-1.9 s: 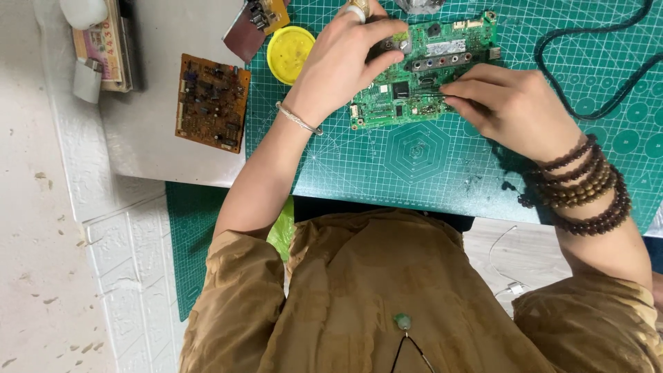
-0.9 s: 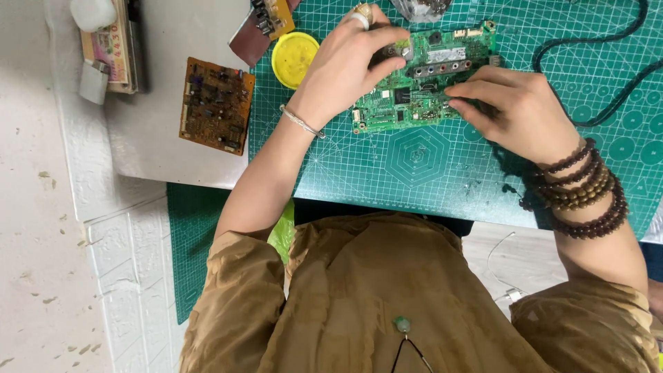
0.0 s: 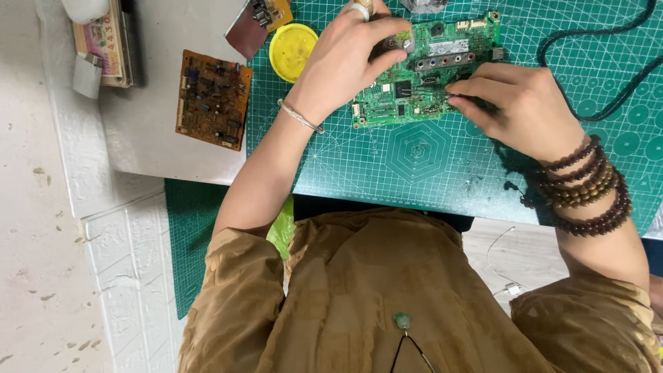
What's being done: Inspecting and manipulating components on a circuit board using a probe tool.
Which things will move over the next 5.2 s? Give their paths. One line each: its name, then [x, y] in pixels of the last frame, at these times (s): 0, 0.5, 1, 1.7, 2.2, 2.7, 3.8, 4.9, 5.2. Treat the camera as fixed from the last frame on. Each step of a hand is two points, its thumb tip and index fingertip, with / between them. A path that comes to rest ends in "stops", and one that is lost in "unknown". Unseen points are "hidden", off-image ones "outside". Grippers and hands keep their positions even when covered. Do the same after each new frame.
black tweezers: [454, 93] [457, 89] [471, 70] [470, 72] [472, 76] [470, 77] [470, 86] stops
left hand: [402, 52]/[406, 26] [402, 52]/[406, 26] [424, 58]/[420, 55] [425, 67]/[426, 69] [421, 59]/[426, 62] [423, 67]/[429, 65] [424, 79]/[426, 81] [423, 80]/[428, 82] [417, 67]/[426, 69]
right hand: [450, 103]/[451, 89] [463, 91]/[462, 84] [480, 75]/[481, 67] [475, 80]/[478, 69] [477, 83]/[479, 72] [472, 86]/[476, 75] [474, 93]/[477, 80] stops

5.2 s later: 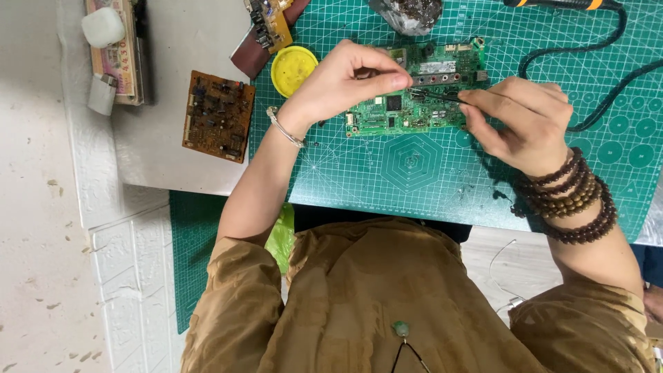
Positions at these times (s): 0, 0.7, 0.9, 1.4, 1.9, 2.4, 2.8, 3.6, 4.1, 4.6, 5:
black tweezers: [458, 99] [467, 103] [469, 102] [470, 104] [469, 104] [471, 103] [470, 103] [471, 103] [459, 87] [444, 82] [437, 77]
left hand: [406, 84]/[415, 85] [416, 97]/[418, 101] [416, 97]/[420, 101] [414, 100]/[421, 102] [415, 101]/[421, 103] [411, 94]/[419, 103] [413, 99]/[419, 103] [410, 94]/[416, 102] [402, 63]/[397, 76] [397, 62]/[396, 64] [395, 63]/[395, 63]
right hand: [462, 103]/[463, 98] [462, 106]/[467, 101] [464, 102]/[467, 97] [463, 105]/[468, 101] [464, 105]/[469, 101] [466, 103]/[471, 101] [465, 103]/[472, 102] [467, 102]/[471, 101] [454, 91]/[458, 82] [443, 87]/[446, 78] [437, 80]/[436, 70]

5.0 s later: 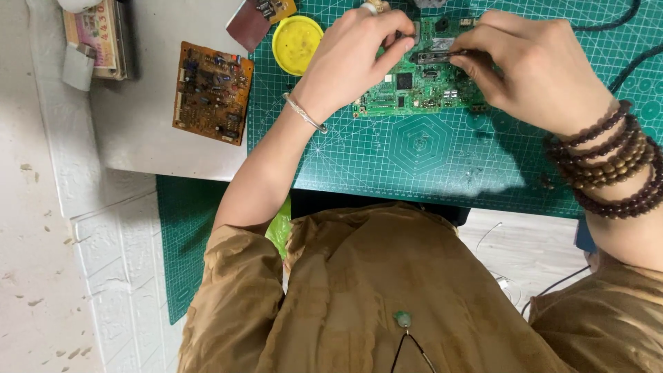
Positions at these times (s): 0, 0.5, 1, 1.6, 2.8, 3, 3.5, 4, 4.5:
black tweezers: [456, 54] [456, 46] [459, 43] [469, 40] [468, 43] [466, 42] [466, 43] [465, 45] [461, 49]
left hand: [411, 38]/[410, 38] [417, 51]/[417, 56] [419, 58]/[424, 61] [417, 56]/[417, 62] [409, 53]/[412, 57] [410, 51]/[412, 58] [410, 50]/[412, 56] [410, 50]/[413, 55] [409, 49]/[408, 61]
right hand: [456, 58]/[454, 46] [447, 52]/[456, 43] [450, 52]/[455, 41] [466, 50]/[464, 30] [462, 43]/[470, 41] [461, 45]/[467, 41] [463, 43]/[470, 40] [463, 44]/[469, 39] [457, 49]/[460, 42]

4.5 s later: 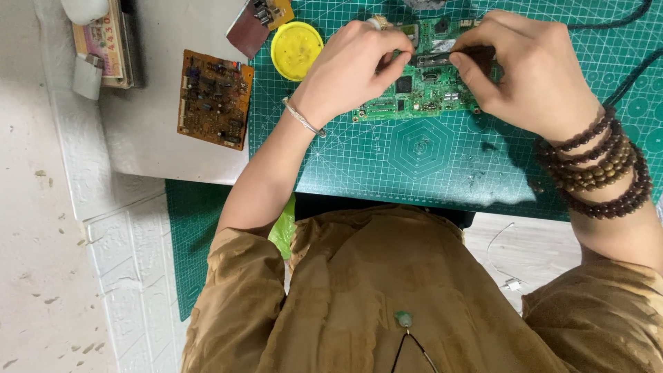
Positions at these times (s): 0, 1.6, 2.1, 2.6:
right hand: [455, 53]/[459, 46] [460, 59]/[465, 49] [463, 58]/[464, 50] [467, 54]/[473, 44]

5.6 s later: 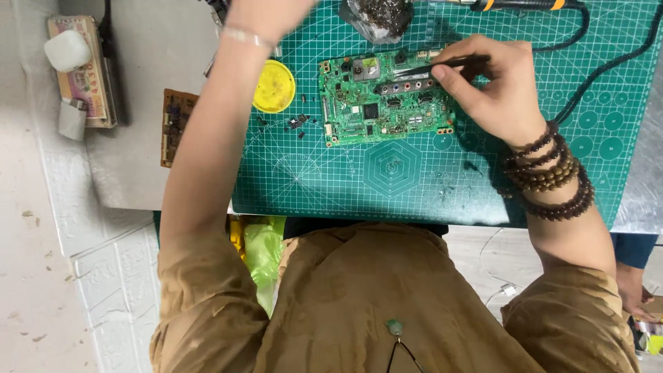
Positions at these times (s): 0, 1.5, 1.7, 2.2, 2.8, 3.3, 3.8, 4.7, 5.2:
black tweezers: [437, 65] [421, 84] [423, 84] stops
left hand: outside/[318, 19] [386, 94]/[378, 78] [387, 93]/[379, 78] [385, 93]/[379, 78] [383, 94]/[380, 81] stops
right hand: [434, 65]/[437, 61] [419, 87]/[422, 81] [420, 87]/[425, 82] [420, 88]/[425, 84] [424, 83]/[426, 80] [425, 84]/[429, 83] [423, 87]/[426, 84] [419, 91]/[423, 86] [418, 93]/[421, 86]

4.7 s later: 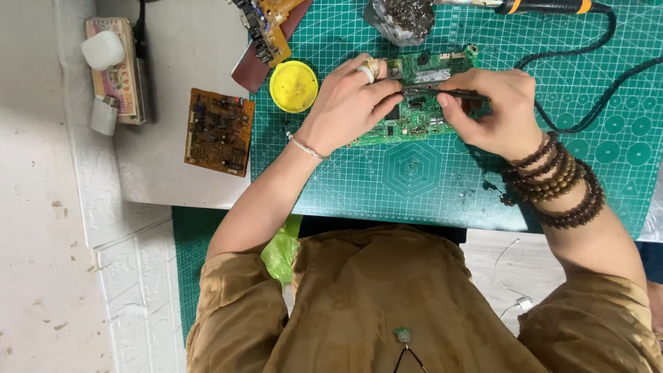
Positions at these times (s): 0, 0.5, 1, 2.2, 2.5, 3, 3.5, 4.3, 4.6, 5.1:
left hand: [402, 96]/[399, 87] [403, 94]/[398, 88] [403, 94]/[398, 87] [404, 94]/[398, 86] [404, 93]/[399, 86] [390, 77]/[392, 62] [386, 73]/[392, 62] [391, 75]/[394, 63] [390, 77]/[394, 67] [393, 80]/[395, 75]

